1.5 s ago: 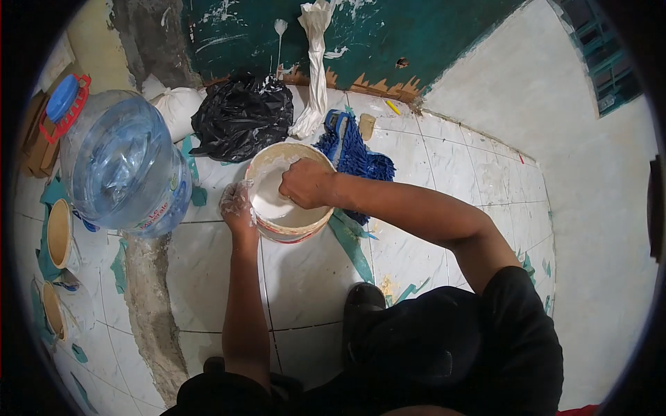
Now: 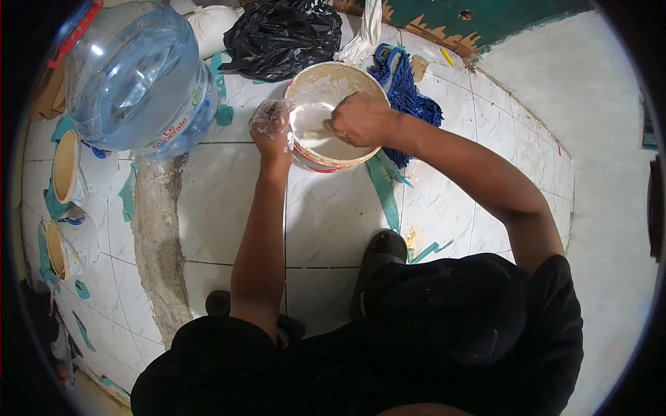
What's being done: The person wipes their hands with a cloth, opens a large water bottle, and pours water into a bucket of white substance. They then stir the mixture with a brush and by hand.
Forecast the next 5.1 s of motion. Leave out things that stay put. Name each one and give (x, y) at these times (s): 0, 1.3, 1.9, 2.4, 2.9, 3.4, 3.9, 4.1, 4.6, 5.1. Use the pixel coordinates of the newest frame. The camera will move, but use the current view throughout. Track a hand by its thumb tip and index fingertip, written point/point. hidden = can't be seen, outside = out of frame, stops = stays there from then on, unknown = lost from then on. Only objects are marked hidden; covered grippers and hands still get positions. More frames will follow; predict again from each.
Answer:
paint-covered brush: (325, 130) (334, 104) (328, 103) (333, 102) (335, 136) (324, 143) (319, 119) (324, 142) (314, 132) (331, 102)
right hand: (341, 129)/(344, 126) (350, 109)/(353, 107) (345, 112)/(348, 112) (348, 112)/(351, 110) (349, 127)/(350, 125) (338, 141)/(337, 140) (333, 128)/(334, 125) (340, 141)/(338, 135) (331, 134)/(329, 129) (344, 96)/(353, 91)

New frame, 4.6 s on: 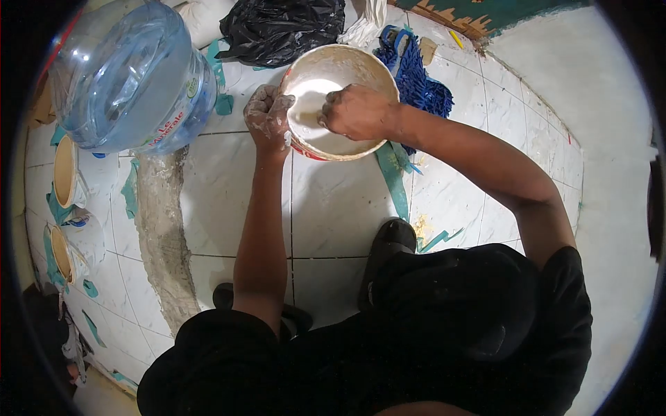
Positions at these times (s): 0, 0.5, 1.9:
paint-covered brush: (318, 120) (335, 88) (366, 72)
left hand: (288, 96)/(284, 98) (287, 90)/(287, 94) (275, 88)/(276, 88)
right hand: (337, 121)/(334, 117) (349, 82)/(359, 76) (395, 76)/(386, 66)

